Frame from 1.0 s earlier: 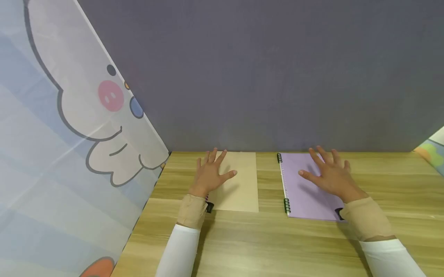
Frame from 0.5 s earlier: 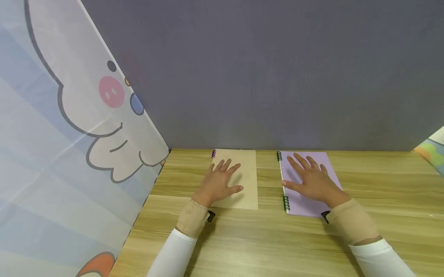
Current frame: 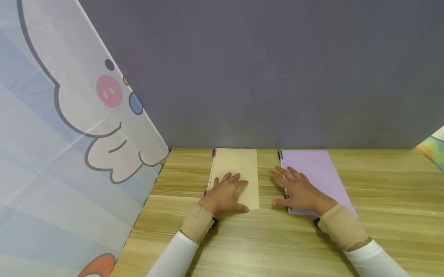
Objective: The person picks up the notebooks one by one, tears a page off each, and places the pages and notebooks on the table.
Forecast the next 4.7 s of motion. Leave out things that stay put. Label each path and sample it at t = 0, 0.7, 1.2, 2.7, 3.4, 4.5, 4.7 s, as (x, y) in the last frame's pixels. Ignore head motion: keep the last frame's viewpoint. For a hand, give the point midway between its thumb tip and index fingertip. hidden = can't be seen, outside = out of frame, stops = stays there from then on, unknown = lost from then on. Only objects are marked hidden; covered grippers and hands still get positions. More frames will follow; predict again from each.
left hand: (248, 199) (250, 204) (249, 205) (255, 191) (251, 188) (227, 166) (214, 160)
right hand: (274, 189) (274, 197) (275, 200) unknown

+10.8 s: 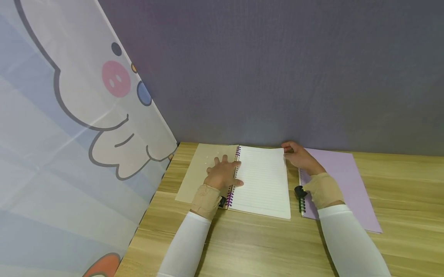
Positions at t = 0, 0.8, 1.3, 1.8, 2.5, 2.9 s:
left hand: (242, 175) (242, 174) (242, 174) (239, 170) (234, 161) (234, 157)
right hand: (285, 150) (274, 171) stops

